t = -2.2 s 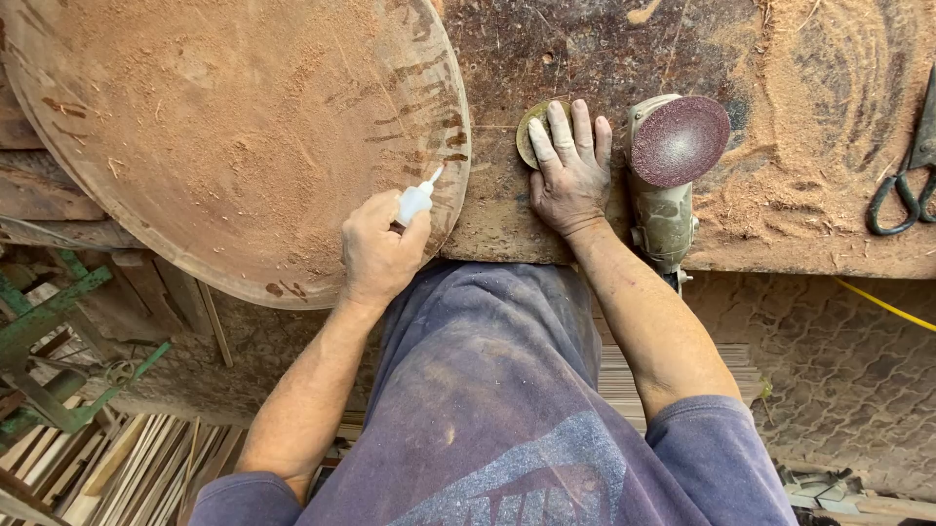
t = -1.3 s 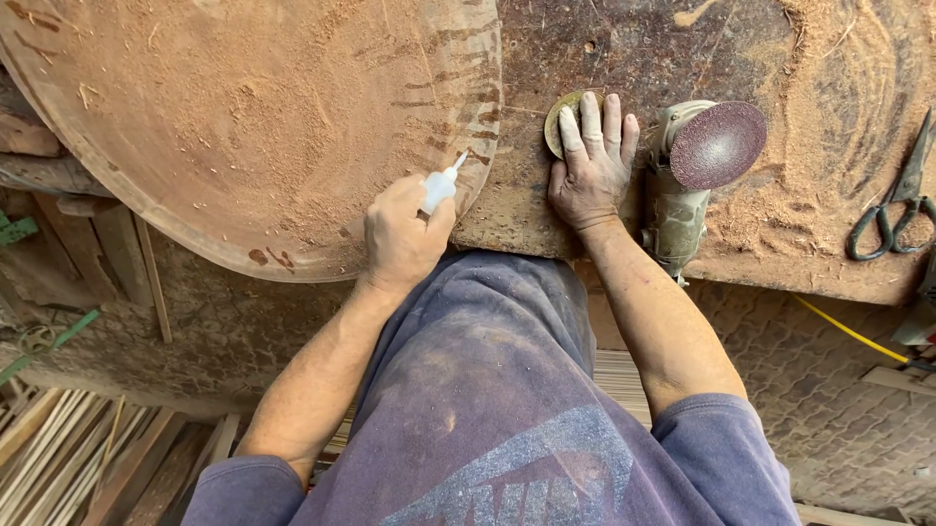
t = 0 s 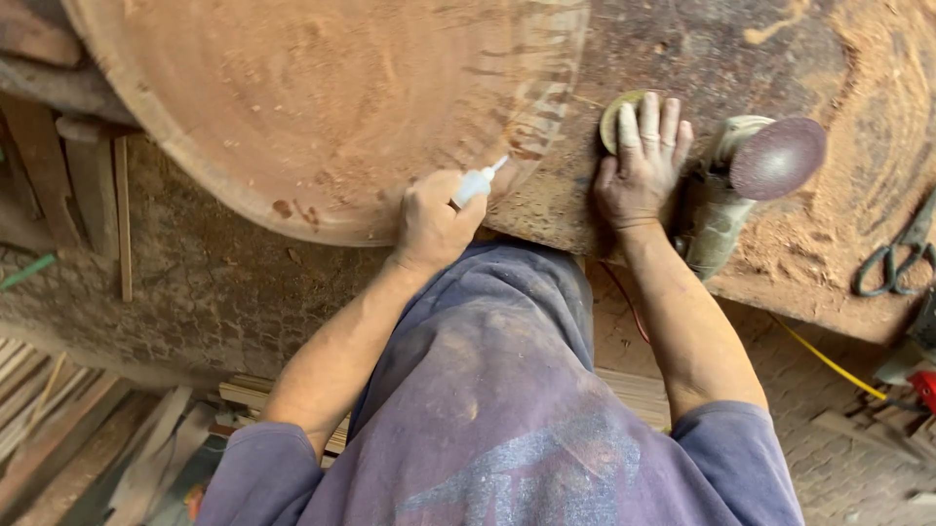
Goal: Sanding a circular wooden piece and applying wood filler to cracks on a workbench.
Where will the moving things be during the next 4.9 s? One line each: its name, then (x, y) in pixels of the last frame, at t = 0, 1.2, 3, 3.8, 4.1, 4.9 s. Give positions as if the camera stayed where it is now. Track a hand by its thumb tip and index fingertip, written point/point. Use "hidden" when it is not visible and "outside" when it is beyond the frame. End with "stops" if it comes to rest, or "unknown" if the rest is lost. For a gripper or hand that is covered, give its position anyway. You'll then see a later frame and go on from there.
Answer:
small white glue bottle: (474, 184) (232, 291) (132, 168) (144, 96) (152, 85) (224, 78)
round sanding disc: (629, 123) (358, 216) outside outside (594, 19) (515, 86)
left hand: (476, 186)/(466, 208) (242, 296)/(236, 286) (130, 164)/(127, 163) (153, 99)/(152, 107) (169, 92)/(164, 110) (243, 97)/(232, 76)
right hand: (616, 150)/(625, 103) (366, 240)/(334, 223) outside outside (527, 25)/outside (494, 81)/(479, 29)

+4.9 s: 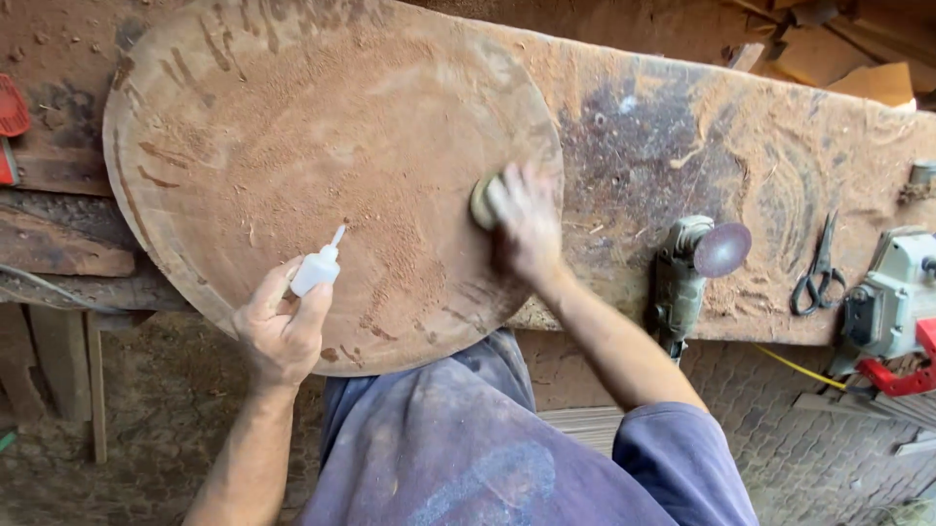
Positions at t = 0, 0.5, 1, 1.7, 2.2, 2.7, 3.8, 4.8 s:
round wooden slab: (333, 183) (333, 183) (333, 183) (333, 183) (333, 183) (333, 183) (333, 183) outside
small white glue bottle: (316, 270) (365, 269) (249, 445) (299, 521) (466, 509) (704, 436) (719, 301) (719, 301)
round sanding disc: (494, 202) (532, 195) (398, 320) (608, 284) (745, 314) (718, 248) stops
left hand: (325, 279)/(312, 264) (356, 285)/(341, 268) (281, 418)/(261, 402) (328, 489)/(319, 476) (466, 480)/(456, 457) (694, 454)/(692, 438) (226, 379)/(243, 337) outside
right hand: (491, 209)/(479, 178) (527, 214)/(518, 184) (415, 330)/(382, 313) (588, 305)/(588, 283) (782, 326)/(773, 326) (663, 405)/(672, 364) (577, 383)/(588, 358) (453, 22)/outside

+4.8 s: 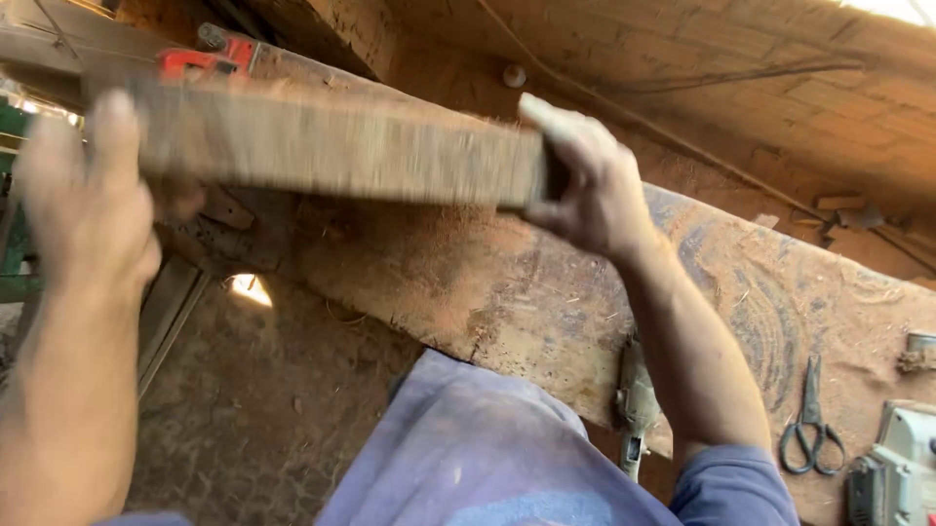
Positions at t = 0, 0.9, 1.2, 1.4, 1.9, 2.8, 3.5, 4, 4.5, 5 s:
round wooden slab: (322, 143) (312, 315) (318, 278) (320, 279) (309, 297) (349, 267) (350, 241) (304, 287) (229, 431) (301, 421)
angle grinder with sanding pad: (636, 402) (636, 402) (636, 402) (636, 402) (636, 402) (680, 409) (636, 394) (601, 414) (608, 492) (608, 492)
left hand: (109, 118)/(113, 142) (168, 423)/(212, 390) (234, 368)/(269, 381) (230, 386)/(269, 385) (236, 384)/(274, 386) (293, 372)/(305, 364) (333, 368)/(369, 350) (366, 355)/(382, 353) (352, 437)/(368, 403) (346, 477)/(356, 453)
right hand: (495, 217)/(516, 114) (444, 432)/(426, 407) (456, 429)/(490, 394) (437, 428)/(477, 402) (438, 409)/(458, 401) (645, 401)/(701, 402) (619, 383)/(663, 382) (606, 385)/(668, 373) (549, 349)/(568, 345) (537, 380)/(553, 395)

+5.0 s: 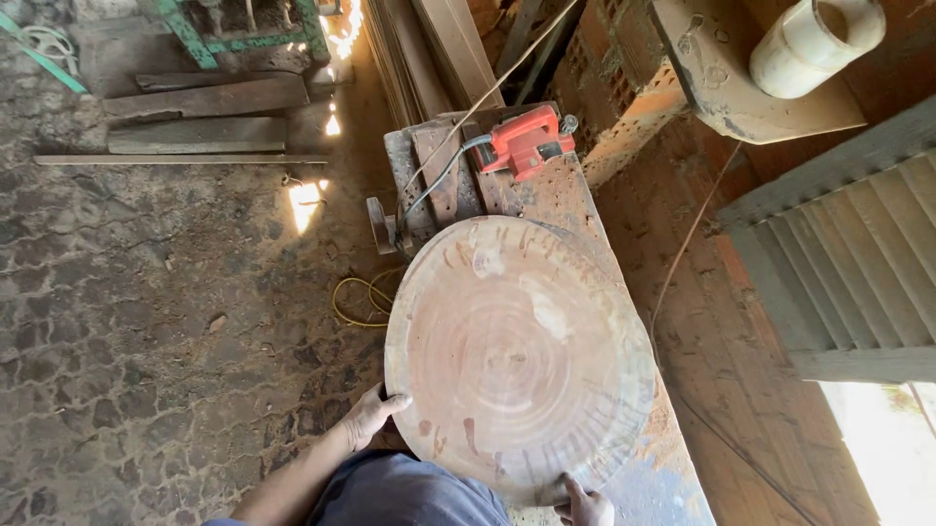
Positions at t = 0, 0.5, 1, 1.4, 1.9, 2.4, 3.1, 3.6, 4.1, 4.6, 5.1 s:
round wooden slab: (519, 358) (589, 353) (598, 336) (562, 336) stops
angle grinder with sanding pad: outside outside outside outside outside (520, 415) (587, 415) (652, 435) (675, 443) (672, 436) (639, 419)
left hand: (408, 401)/(411, 388) (470, 404)/(463, 372) (462, 384)/(453, 366) (347, 417)/(330, 389) (448, 486)/(441, 453) (406, 441)/(400, 422) (441, 438)/(446, 412) (501, 454)/(482, 425) (521, 473)/(507, 444) (513, 479)/(500, 449) (526, 472)/(510, 431)
right hand: (568, 479)/(562, 498) (577, 492)/(585, 495) outside outside (552, 505)/(572, 488) (464, 410)/(483, 368) (537, 399)/(538, 375) (581, 408)/(592, 383) (655, 448)/(632, 382) (645, 430)/(618, 389) (618, 421)/(591, 380)

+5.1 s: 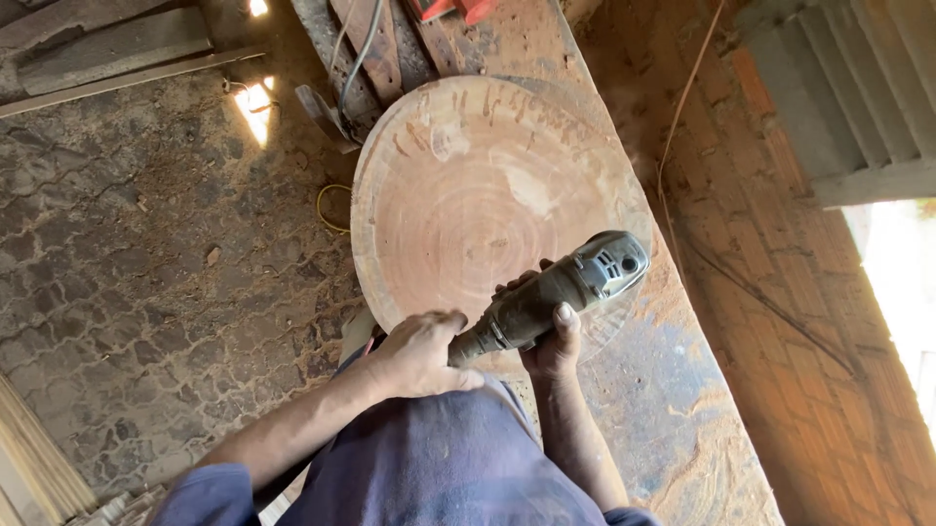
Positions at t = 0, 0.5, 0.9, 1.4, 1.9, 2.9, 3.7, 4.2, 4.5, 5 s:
angle grinder with sanding pad: (553, 297) (422, 258) (459, 243) (382, 204) (485, 158) (491, 157) (455, 132) (640, 217) (589, 161) (651, 248)
left hand: (476, 370)/(461, 333) (440, 312)/(426, 284) (439, 320)/(435, 335) (389, 268)/(409, 307) (468, 231)/(461, 273) (469, 228)/(464, 265) (429, 202)/(433, 249) (591, 246)/(547, 284) (546, 211)/(521, 243) (591, 269)/(543, 292)
right hand: (564, 306)/(536, 268) (411, 260)/(415, 248) (459, 225)/(450, 227) (353, 218)/(368, 203) (459, 157)/(463, 166) (466, 157)/(469, 167) (429, 134)/(440, 135) (622, 203)/(620, 204) (573, 150)/(578, 155) (641, 239)/(640, 236)

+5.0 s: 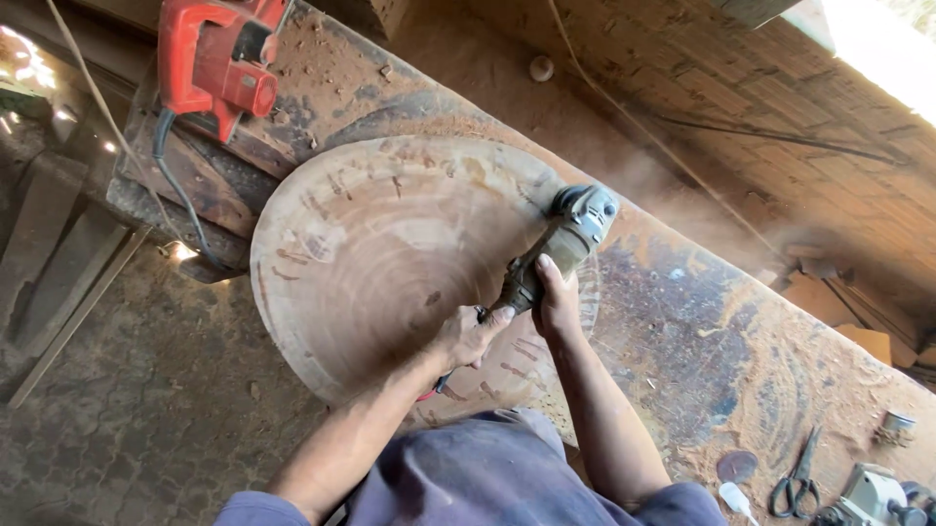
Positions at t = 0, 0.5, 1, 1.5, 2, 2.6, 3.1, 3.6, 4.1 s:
angle grinder with sanding pad: (553, 256) (332, 248) (289, 274) (451, 225) (434, 227) (473, 203) (569, 333) (547, 245) (570, 338)
left hand: (513, 310)/(487, 354) (346, 322)/(363, 353) (297, 347)/(336, 387) (435, 292)/(438, 331) (421, 297)/(430, 341) (437, 271)/(436, 320) (504, 372)/(461, 402) (488, 298)/(465, 344) (503, 369)/(465, 390)
right hand: (537, 256)/(541, 248) (307, 268)/(319, 267) (255, 301)/(275, 285) (420, 233)/(432, 227) (407, 243)/(422, 227) (449, 208)/(461, 198) (550, 330)/(557, 316) (528, 249)/(537, 238) (558, 335)/(564, 318)

